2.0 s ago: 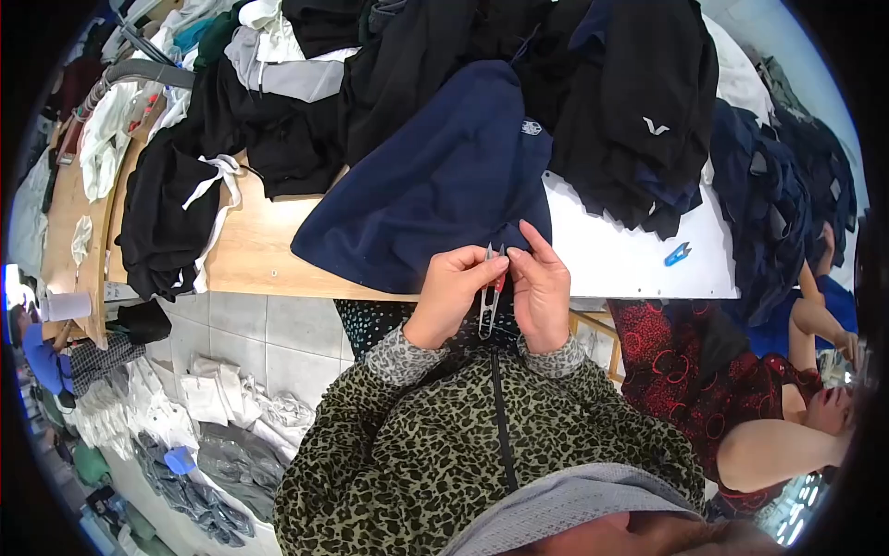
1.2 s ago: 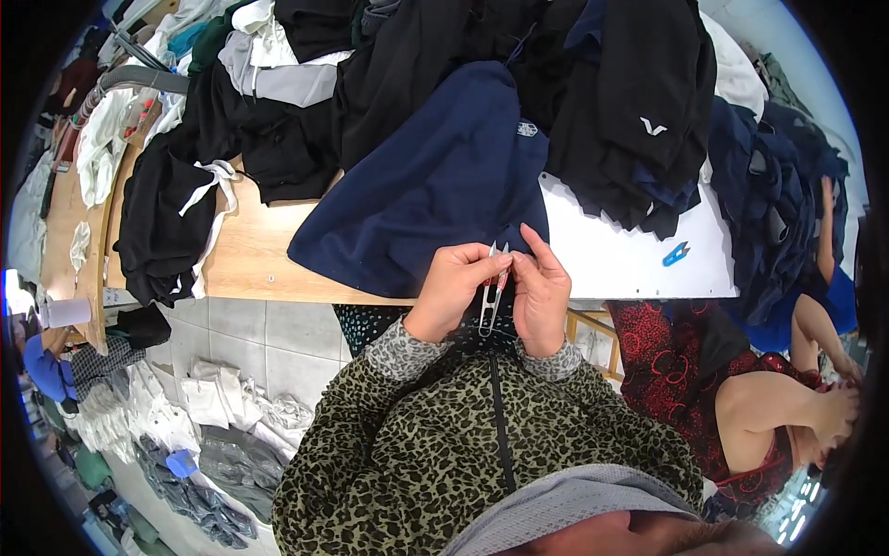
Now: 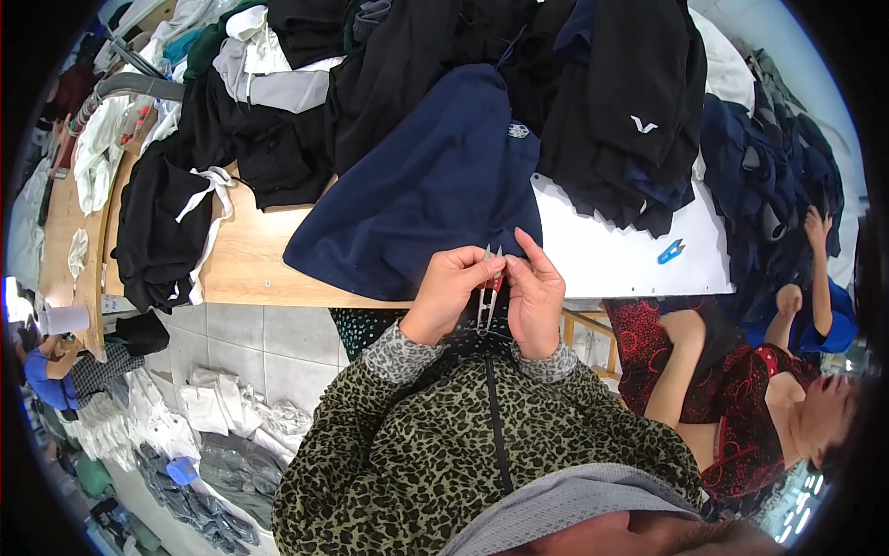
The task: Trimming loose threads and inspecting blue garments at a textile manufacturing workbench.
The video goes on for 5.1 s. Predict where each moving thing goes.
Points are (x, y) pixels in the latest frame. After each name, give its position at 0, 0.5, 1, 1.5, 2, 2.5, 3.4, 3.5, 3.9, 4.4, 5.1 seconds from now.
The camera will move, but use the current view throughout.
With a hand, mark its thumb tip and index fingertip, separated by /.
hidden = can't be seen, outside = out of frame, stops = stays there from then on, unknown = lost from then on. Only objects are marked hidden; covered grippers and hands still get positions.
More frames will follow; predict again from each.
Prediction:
navy blue garment with white emblem: (428, 193) (428, 193) (426, 192) (435, 188) (458, 171) (513, 184) (471, 173) stops
silver and red thread snips: (489, 286) (489, 287) (462, 278) hidden hidden hidden (465, 285) (465, 282) (469, 283) (474, 282) (476, 283)
left hand: (498, 260)/(503, 266) (498, 259)/(503, 266) (488, 261)/(483, 271) (474, 261)/(477, 257) (472, 265)/(464, 244) (409, 175)/(423, 138) (478, 262)/(486, 267) (478, 259)/(486, 265) (479, 256)/(488, 262) (482, 255)/(491, 260) (484, 261)/(491, 262)
right hand: (510, 258)/(515, 230) (510, 258)/(516, 230) (513, 254)/(518, 229) (484, 269)/(490, 239) (507, 226)/(497, 203) (590, 187)/(596, 160) (498, 249)/(499, 221) (498, 249)/(499, 221) (500, 249)/(502, 221) stops

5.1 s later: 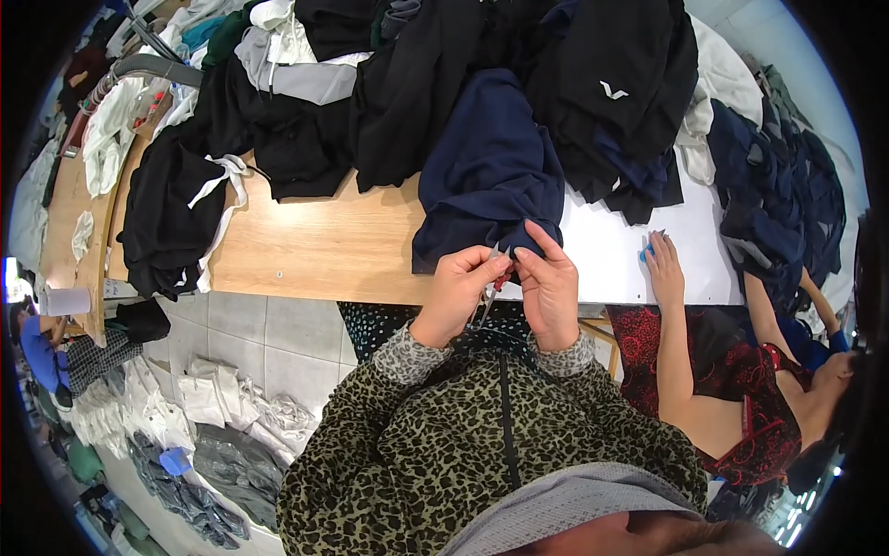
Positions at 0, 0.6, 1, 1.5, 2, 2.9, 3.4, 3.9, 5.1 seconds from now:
silver and red thread snips: (493, 281) (495, 279) (477, 266) (475, 263) (471, 263) (466, 258) (475, 264) (473, 276) (470, 278)
left hand: (502, 259)/(508, 261) (501, 257)/(509, 261) (503, 257)/(500, 239) (501, 240)/(500, 248) (493, 229)/(495, 237) (502, 243)/(497, 228) (517, 259)/(514, 255) (509, 264)/(514, 254) (507, 260)/(510, 256)
right hand: (523, 250)/(525, 223) (525, 250)/(528, 223) (524, 256)/(535, 224) (514, 260)/(526, 219) (526, 256)/(543, 220) (534, 245)/(524, 245) (533, 246)/(524, 245) (526, 246)/(507, 244) (524, 248)/(501, 246)

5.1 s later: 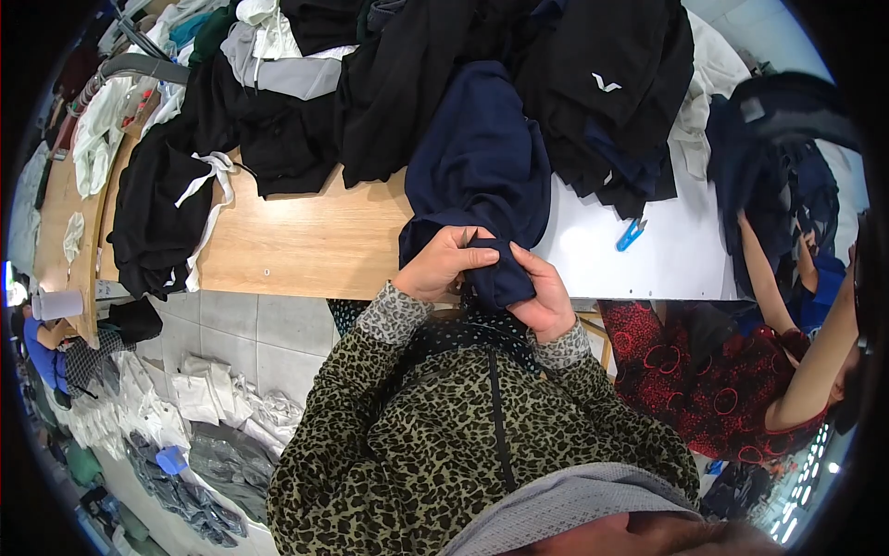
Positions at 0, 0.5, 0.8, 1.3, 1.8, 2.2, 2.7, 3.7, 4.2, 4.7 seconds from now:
silver and red thread snips: (457, 274) (456, 273) (458, 274) (458, 272) (459, 272) hidden hidden hidden hidden (443, 253)
left hand: (495, 255)/(497, 252) (493, 244)/(493, 251) (494, 248)/(495, 253) (494, 246)/(493, 252) (496, 249)/(497, 249) (505, 259)/(507, 250) (505, 253)/(504, 245) (498, 244)/(500, 245) (502, 250)/(501, 247) (481, 246)/(484, 227)
right hand: (513, 243)/(488, 241) (514, 247)/(500, 247) (507, 257)/(499, 251) (510, 257)/(502, 250) (519, 247)/(509, 248) (523, 243)/(513, 246) (523, 242)/(513, 246) (521, 244)/(511, 247) (523, 243)/(514, 242) (513, 244)/(504, 241)

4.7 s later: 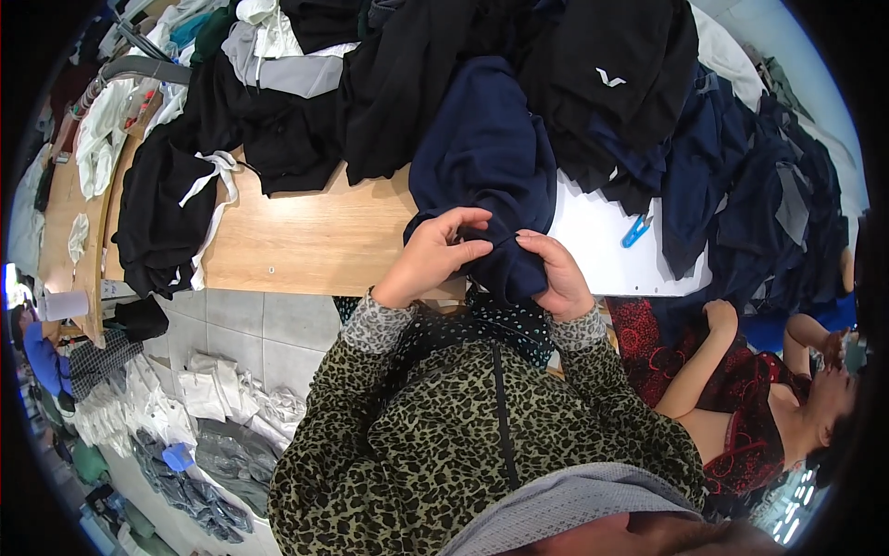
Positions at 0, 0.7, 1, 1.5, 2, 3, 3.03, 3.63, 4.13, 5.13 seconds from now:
silver and red thread snips: (451, 247) (395, 230) (416, 254) (396, 244) (410, 252) (418, 252) (418, 251) (417, 251) (406, 253) (423, 252)
left hand: (489, 241)/(491, 222) (422, 231)/(414, 199) (445, 252)/(442, 231) (429, 237)/(428, 219) (441, 238)/(435, 223) (452, 244)/(448, 230) (451, 243)/(448, 229) (448, 242)/(446, 230) (430, 256)/(410, 213) (440, 258)/(422, 229)
right hand: (521, 239)/(512, 235) (469, 222)/(456, 207) (462, 220)/(451, 211) (469, 213)/(454, 197) (459, 238)/(456, 210) (471, 228)/(477, 201) (471, 229)/(477, 202) (468, 230)/(476, 198) (462, 232)/(464, 200) (455, 240)/(454, 204)

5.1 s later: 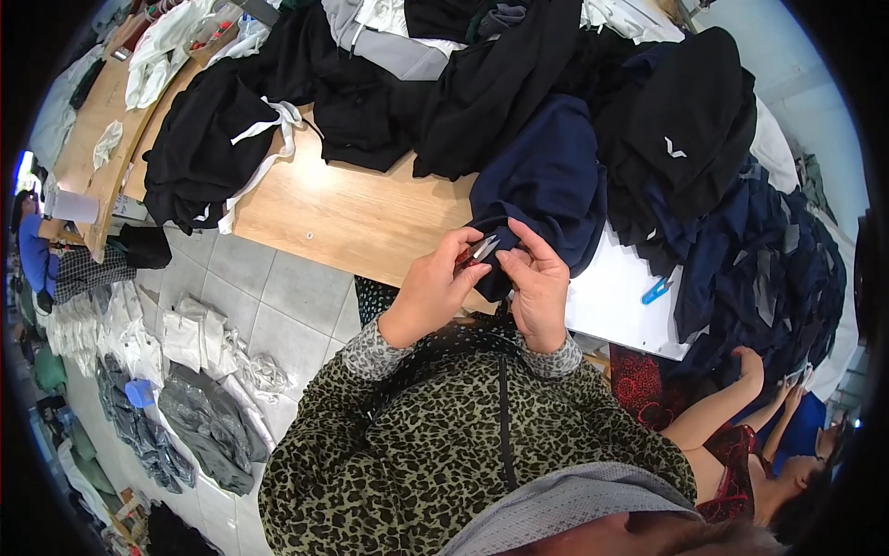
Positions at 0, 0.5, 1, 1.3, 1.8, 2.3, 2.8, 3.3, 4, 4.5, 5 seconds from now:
silver and red thread snips: (471, 257) (459, 253) (479, 260) (481, 259) (472, 260) (458, 254) (448, 253) (451, 256) (482, 263) (481, 259) (464, 252)
left hand: (485, 267)/(475, 236) (477, 260)/(465, 229) (491, 269)/(482, 233) (491, 267)/(485, 233) (492, 257)/(486, 235) (491, 243)/(485, 238) (487, 244)/(482, 241) (487, 253)/(481, 254) (492, 251)/(491, 245) (497, 251)/(492, 244) (489, 239)/(488, 238)

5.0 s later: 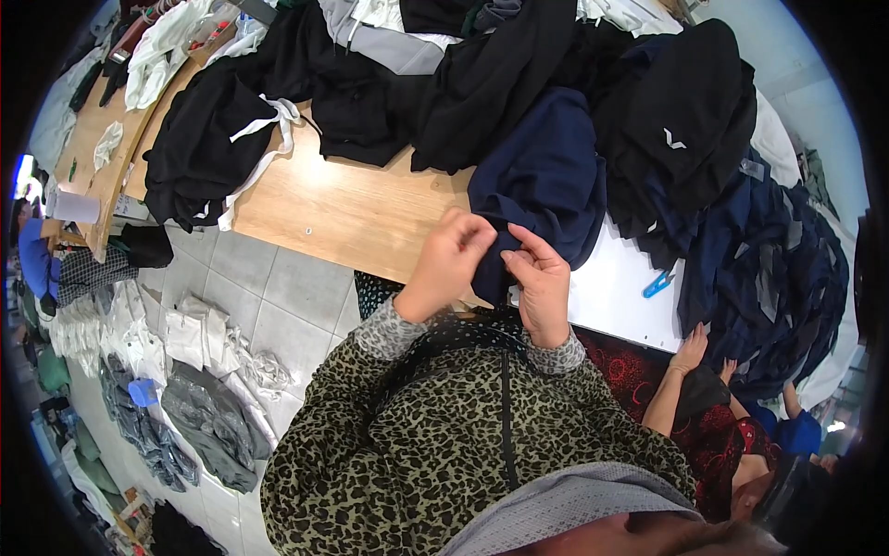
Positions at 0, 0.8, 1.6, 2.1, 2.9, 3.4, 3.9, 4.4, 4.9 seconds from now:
silver and red thread snips: (464, 246) (485, 257) (499, 290) (494, 283) (472, 274) (469, 254) (474, 246) (474, 240) (491, 262)
left hand: (489, 232)/(488, 231) (495, 246)/(491, 239) (502, 282)/(514, 276) (495, 276)/(504, 276) (485, 270)/(489, 269) (498, 259)/(496, 236) (507, 235)/(504, 241) (508, 230)/(504, 236) (504, 253)/(511, 248)
right hand: (506, 255)/(510, 227) (512, 250)/(516, 223) (561, 252)/(558, 234) (569, 250)/(570, 228) (552, 247)/(564, 222) (528, 253)/(526, 223) (529, 245)/(528, 218) (530, 244)/(522, 220) (535, 244)/(551, 213)

